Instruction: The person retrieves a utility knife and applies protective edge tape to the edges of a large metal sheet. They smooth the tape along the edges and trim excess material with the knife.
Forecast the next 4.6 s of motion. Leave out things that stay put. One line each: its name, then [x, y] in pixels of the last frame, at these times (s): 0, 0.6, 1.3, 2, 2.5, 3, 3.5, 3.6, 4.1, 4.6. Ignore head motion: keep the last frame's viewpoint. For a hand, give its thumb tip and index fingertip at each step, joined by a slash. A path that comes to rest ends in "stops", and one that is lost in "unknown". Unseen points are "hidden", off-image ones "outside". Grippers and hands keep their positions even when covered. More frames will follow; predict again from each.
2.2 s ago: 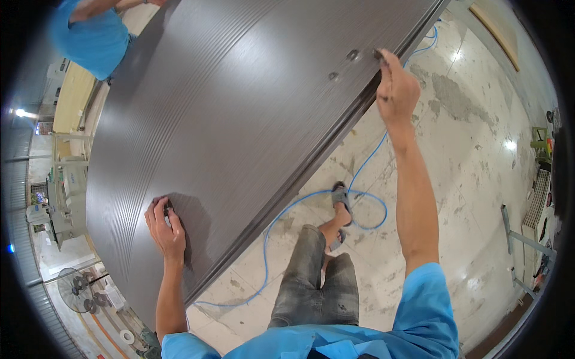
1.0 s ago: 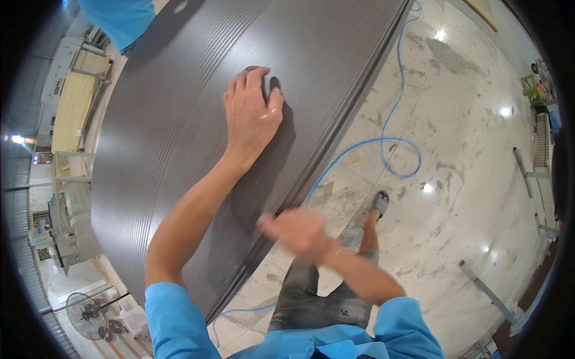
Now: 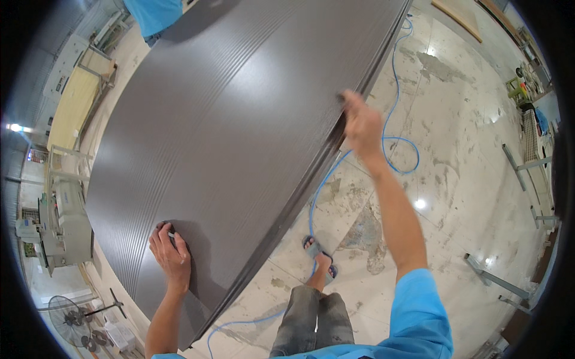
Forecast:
small metal utility knife: [341, 98] [255, 239] [227, 281] [198, 326] [214, 304] [195, 340] [191, 337] [190, 336] [196, 326] [179, 355]
left hand: [176, 237]/[168, 227] [177, 236]/[169, 226] [178, 234]/[170, 223] [164, 298]/[160, 287] [164, 298]/[159, 288] [162, 302]/[157, 292] [163, 299]/[159, 288] stops
right hand: [346, 113]/[341, 99] [270, 236]/[260, 232] [239, 283]/[229, 281] [209, 328]/[198, 326] [221, 310]/[214, 304] [198, 343]/[192, 339] [189, 350]/[183, 348] [191, 339]/[185, 336] [205, 330]/[196, 328] [188, 354]/[182, 353]

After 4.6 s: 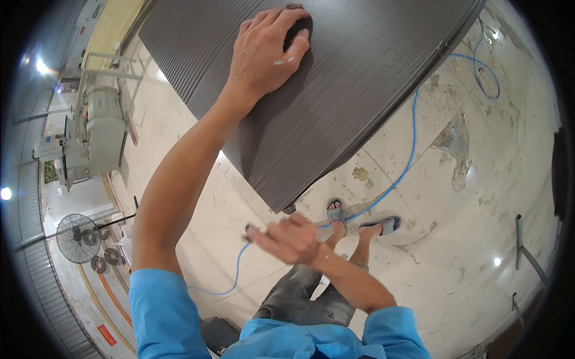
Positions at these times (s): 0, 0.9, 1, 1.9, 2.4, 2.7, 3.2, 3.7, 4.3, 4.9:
small metal utility knife: [248, 232] [324, 205] [324, 207] [317, 213] [319, 213] [355, 207] [302, 191] [229, 142] [174, 103] [222, 177]
left hand: [303, 35]/[304, 16] [302, 32]/[303, 13] [302, 32]/[303, 13] [299, 32]/[296, 13] [298, 32]/[296, 13] [299, 30]/[296, 10] [303, 33]/[300, 13] [264, 198]/[285, 188] [291, 195]/[304, 181] [289, 190]/[299, 186]
right hand: [271, 231]/[261, 223] [299, 202]/[307, 203] [300, 206]/[309, 205] [296, 216]/[299, 204] [299, 219]/[300, 201] [348, 205]/[347, 190] [311, 193]/[299, 180] [285, 211]/[257, 195] [179, 95]/[178, 102] [207, 126]/[202, 133]

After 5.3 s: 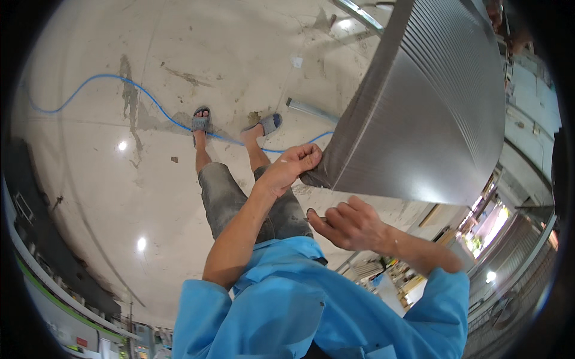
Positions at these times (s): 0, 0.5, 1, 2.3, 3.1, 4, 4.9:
small metal utility knife: [310, 215] [309, 232] [410, 140] [410, 148] [319, 198] [339, 192] [342, 206]
left hand: [321, 152]/[321, 161] [324, 145]/[328, 156] [331, 171]/[308, 167] [323, 154]/[321, 158] [307, 149]/[312, 146] [296, 158]/[300, 148] [328, 146]/[346, 131]
right hand: [323, 213]/[318, 204] [330, 232]/[317, 226] [406, 141]/[406, 133] [409, 150]/[408, 144] [313, 205]/[324, 197] [331, 197]/[333, 191] [340, 220]/[339, 211]

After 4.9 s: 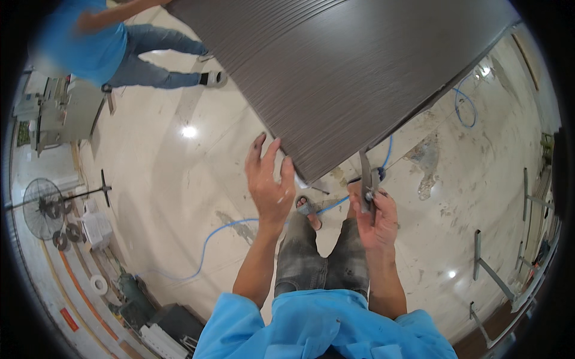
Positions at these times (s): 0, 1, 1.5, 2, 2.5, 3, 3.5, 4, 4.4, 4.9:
small metal utility knife: [367, 180] hidden [553, 164] [486, 47] [499, 35] [494, 34] [489, 40] [446, 75] [337, 155] [442, 151]
long strip of gray edge film with white backing: [422, 109] [532, 150] [507, 137] [478, 61] stops
left hand: [286, 161]/[277, 142] [445, 93]/[444, 66] [449, 88]/[440, 56] [481, 83]/[461, 56] [467, 108]/[459, 80] [428, 179]/[415, 164] [401, 231]/[390, 228] [363, 251]/[354, 248] [343, 270]/[335, 265] [398, 213]/[398, 196]

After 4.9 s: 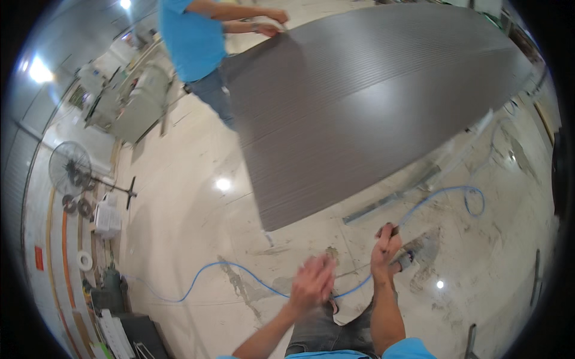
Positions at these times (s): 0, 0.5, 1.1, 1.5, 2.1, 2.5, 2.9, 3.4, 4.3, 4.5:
small metal utility knife: [392, 232] [492, 139] [519, 172] [522, 148] [522, 122] [522, 109] [516, 83] [488, 106] [528, 87] [518, 91]
long strip of gray edge film with white backing: [476, 135] [476, 135] [513, 137] [536, 146] [533, 128] [527, 94] stops
left hand: [334, 277]/[333, 260] [450, 142]/[443, 116] [448, 144]/[443, 119] [488, 125]/[484, 104] [518, 110]/[519, 99] [505, 180]/[497, 173] [501, 217]/[492, 218] [500, 132]/[497, 123] [516, 87]/[513, 75] [516, 86]/[512, 76]
right hand: [389, 222]/[381, 227] [489, 135]/[489, 134] [517, 166]/[518, 172] [552, 203]/[553, 207] [554, 177]/[554, 177] [523, 113]/[522, 108] [516, 85]/[515, 79] [491, 112]/[489, 102] [527, 88]/[527, 86] [520, 93]/[519, 93]

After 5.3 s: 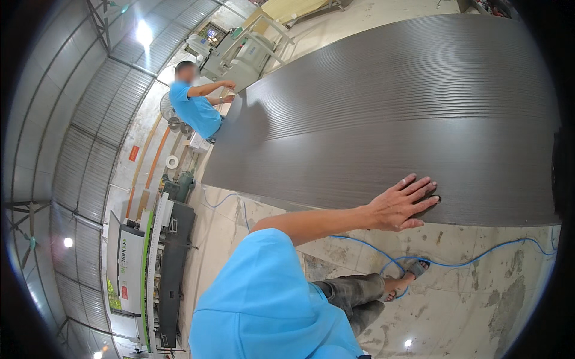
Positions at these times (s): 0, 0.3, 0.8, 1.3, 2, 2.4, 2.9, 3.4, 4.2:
small metal utility knife: [505, 229] [527, 227] [412, 210] hidden hidden hidden hidden hidden hidden
left hand: [421, 225]/[435, 197] [414, 224]/[430, 199] [404, 196]/[413, 170] [405, 211]/[416, 184] [537, 198]/[546, 167] unknown
right hand: [500, 302]/[513, 295] [517, 242]/[528, 227] [415, 222]/[419, 208] unknown

